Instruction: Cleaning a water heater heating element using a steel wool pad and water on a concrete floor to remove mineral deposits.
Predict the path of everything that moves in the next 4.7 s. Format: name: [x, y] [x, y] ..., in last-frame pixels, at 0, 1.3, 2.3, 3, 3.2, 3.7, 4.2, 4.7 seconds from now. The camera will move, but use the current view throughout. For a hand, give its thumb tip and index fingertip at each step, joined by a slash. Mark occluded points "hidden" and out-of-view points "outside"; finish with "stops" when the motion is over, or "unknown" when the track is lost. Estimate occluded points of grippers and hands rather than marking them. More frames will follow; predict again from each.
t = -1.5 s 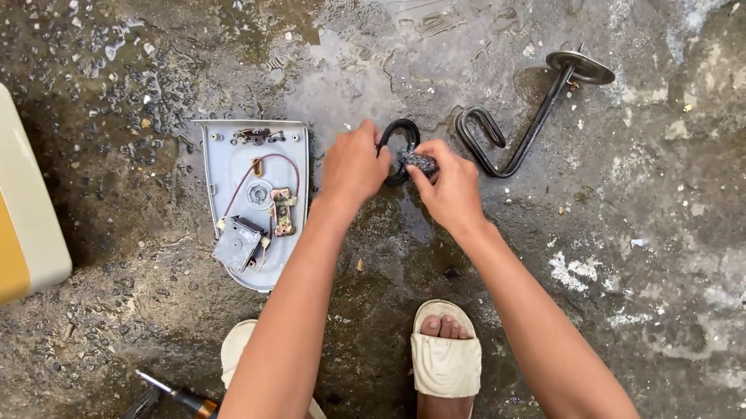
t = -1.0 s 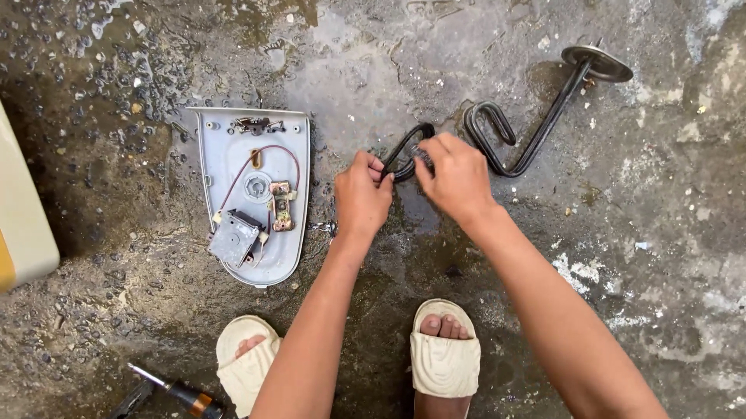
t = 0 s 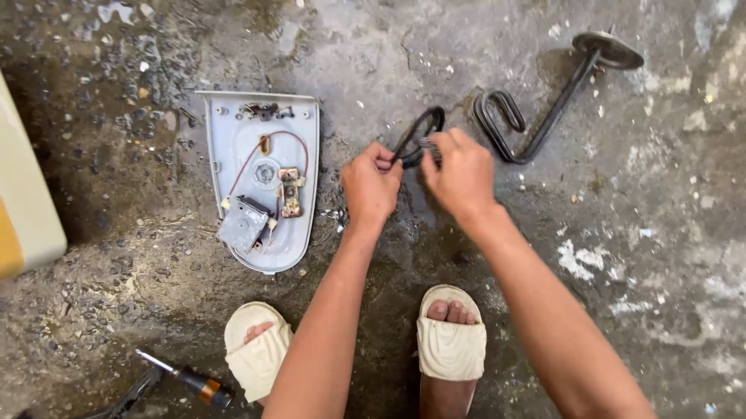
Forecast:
black oval rubber gasket: [418, 135] [409, 136] [403, 141] [408, 143] [409, 138] [405, 149] [399, 139] [397, 143]
steel wool pad: [429, 147] [449, 135] [418, 145] [409, 166] [425, 143] [439, 155] [426, 162] [404, 177]
left hand: [396, 169]/[392, 167] [395, 166]/[387, 160] [390, 167]/[386, 162] [390, 167]/[386, 166] [390, 167]/[385, 166] [392, 171]/[386, 169] [405, 128]/[373, 108] [379, 173]/[374, 139]
right hand: [424, 162]/[427, 150] [442, 145]/[449, 129] [413, 158]/[417, 145] [404, 170]/[415, 162] [415, 155]/[424, 151] [427, 162]/[434, 151] [421, 169]/[427, 155] [404, 182]/[412, 172]

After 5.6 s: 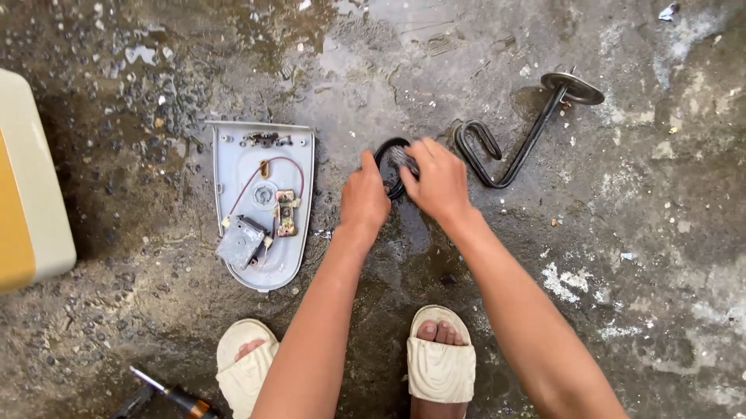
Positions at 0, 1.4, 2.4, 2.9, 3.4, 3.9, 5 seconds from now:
black oval rubber gasket: [392, 165] [400, 166] [390, 111] stops
steel wool pad: [403, 159] [403, 159] [527, 168] [492, 195] [504, 192] [530, 162] [522, 179]
metal heating element with flange: [535, 133] [535, 133] [535, 133] [507, 175] [530, 167] stops
left hand: [379, 189]/[366, 159] [387, 185]/[377, 166] [357, 137]/[331, 134] [452, 205]/[450, 180] [457, 202]/[462, 186] [450, 202]/[461, 188] [447, 214]/[463, 192]
right hand: [406, 167]/[409, 157] [401, 165]/[405, 153] [513, 177]/[522, 167] [483, 200]/[486, 185] [497, 176]/[502, 167] [507, 169]/[515, 164] [498, 188]/[505, 196]

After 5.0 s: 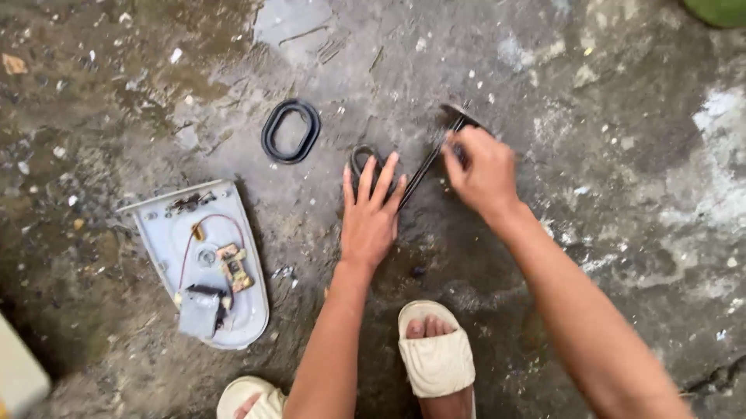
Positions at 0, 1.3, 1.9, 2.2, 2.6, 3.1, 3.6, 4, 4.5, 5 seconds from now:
steel wool pad: [452, 144] [445, 220] stops
metal heating element with flange: [423, 169] [420, 149] [426, 102] [419, 111] [417, 116] [411, 116] [395, 113] [414, 127] [406, 126] [406, 151]
left hand: [399, 197]/[407, 171] [407, 185]/[413, 178] [403, 167]/[395, 139] [395, 136]/[407, 158] [395, 167]/[403, 153] [395, 166]/[397, 141] [381, 135]/[387, 163] [347, 174]/[385, 145] [389, 151]/[409, 149] [403, 186]/[411, 157]
right hand: [439, 158]/[448, 163] [447, 198]/[469, 175] [427, 103]/[408, 100] [421, 113]/[402, 110] [418, 119]/[399, 112] [423, 120]/[399, 97] [401, 132]/[394, 100] [437, 128]/[410, 103] [418, 138]/[396, 112] [432, 118]/[407, 126]

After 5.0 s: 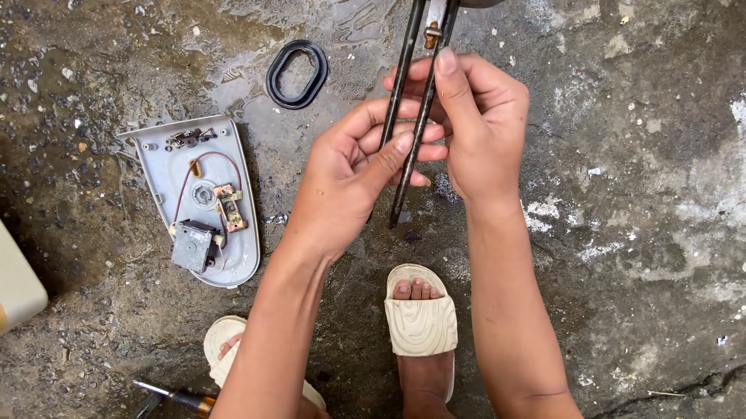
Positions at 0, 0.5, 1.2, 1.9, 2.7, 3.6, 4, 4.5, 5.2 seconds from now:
steel wool pad: [446, 186] [446, 186] [446, 186] [446, 186] [446, 186] [446, 186] [446, 186] [454, 185] [404, 150]
metal heating element with flange: [414, 99] [406, 114] [418, 120] [422, 125] [372, 101] [470, 99] [471, 137] [391, 145] [410, 102]
left hand: [407, 138]/[420, 110] [401, 184]/[402, 185] [395, 151]/[420, 140] [386, 204]/[416, 186] [363, 151]/[377, 116] [336, 148]/[380, 85] [327, 155]/[366, 91] [340, 176]/[350, 152] [394, 169]/[381, 156]
right hand: [446, 64]/[418, 76] [436, 68]/[417, 81] [402, 119]/[398, 79] [420, 90]/[412, 68] [447, 137]/[424, 133] [403, 160]/[394, 133] [455, 106]/[446, 110] [459, 193]/[463, 181] [391, 149]/[386, 137]

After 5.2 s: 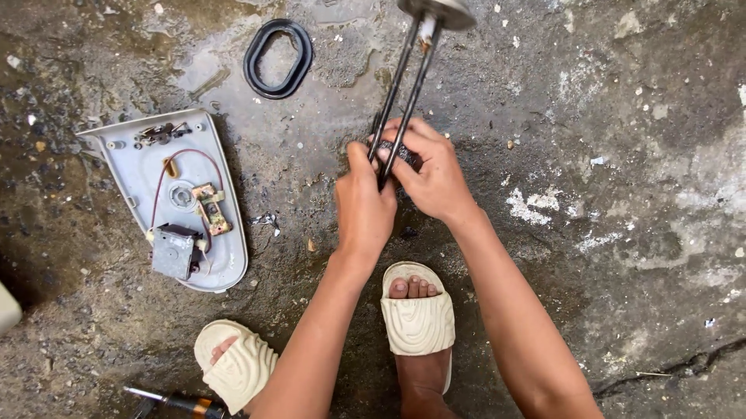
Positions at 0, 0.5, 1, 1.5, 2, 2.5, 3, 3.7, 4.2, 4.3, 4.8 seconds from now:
steel wool pad: [396, 151] [398, 136] [388, 139] [383, 137] [395, 151] [395, 137] [390, 135] [397, 134] [395, 148] [400, 132] [390, 143]
metal heating element with flange: [402, 99] [404, 97] [411, 113] [405, 108] [417, 126] [421, 119] [419, 113] [431, 121] [433, 123] [432, 120] [429, 118]
left hand: [385, 173]/[372, 160] [389, 181]/[372, 171] [358, 164]/[354, 139] [355, 154]/[350, 141] [341, 155]/[355, 138] [346, 158]/[357, 137] [339, 150]/[355, 103] [352, 137]/[358, 132] [350, 137]/[357, 128] [353, 131]/[357, 124] [345, 133]/[351, 125]
right hand: [382, 151]/[376, 138] [380, 139]/[375, 131] [377, 142]/[365, 128] [372, 136]/[358, 128] [378, 151]/[368, 143] [377, 133]/[371, 127] [371, 136]/[365, 129] [377, 123]/[373, 115] [385, 141]/[374, 124] [383, 120]/[376, 112] [380, 140]/[366, 121]

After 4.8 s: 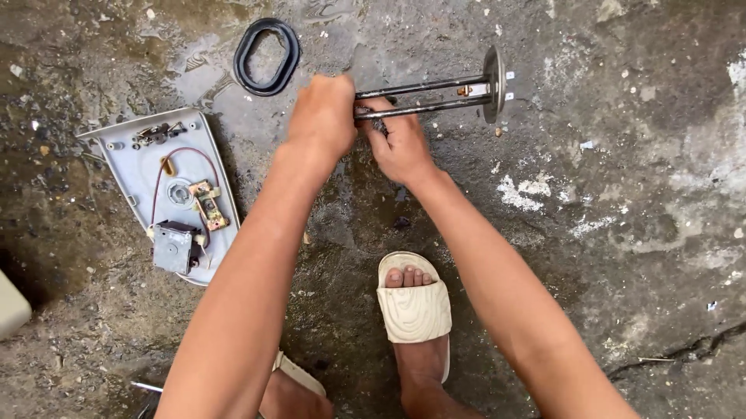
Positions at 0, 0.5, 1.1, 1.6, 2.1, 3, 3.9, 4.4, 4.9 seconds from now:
steel wool pad: [379, 123] [459, 108] [375, 142] [370, 138] [371, 106] [402, 110] [417, 131] [439, 110] [375, 111]
metal heating element with flange: [417, 98] [394, 93] [374, 62] [374, 63] [375, 64] [365, 67] [386, 118] [414, 115] [351, 130]
left hand: [336, 116]/[341, 109] [349, 131]/[354, 110] [348, 128]/[351, 115] [346, 121]/[351, 109] [347, 118]/[347, 107] [365, 111]/[362, 102] [391, 173]/[364, 126] [399, 170]/[382, 125] [370, 226]/[333, 153]
right hand: [369, 121]/[354, 102] [440, 84]/[439, 73] [359, 148]/[355, 102] [355, 143]/[358, 92] [368, 107]/[370, 90] [395, 112]/[392, 96] [405, 142]/[397, 108] [408, 89]/[412, 132] [352, 138]/[361, 139]

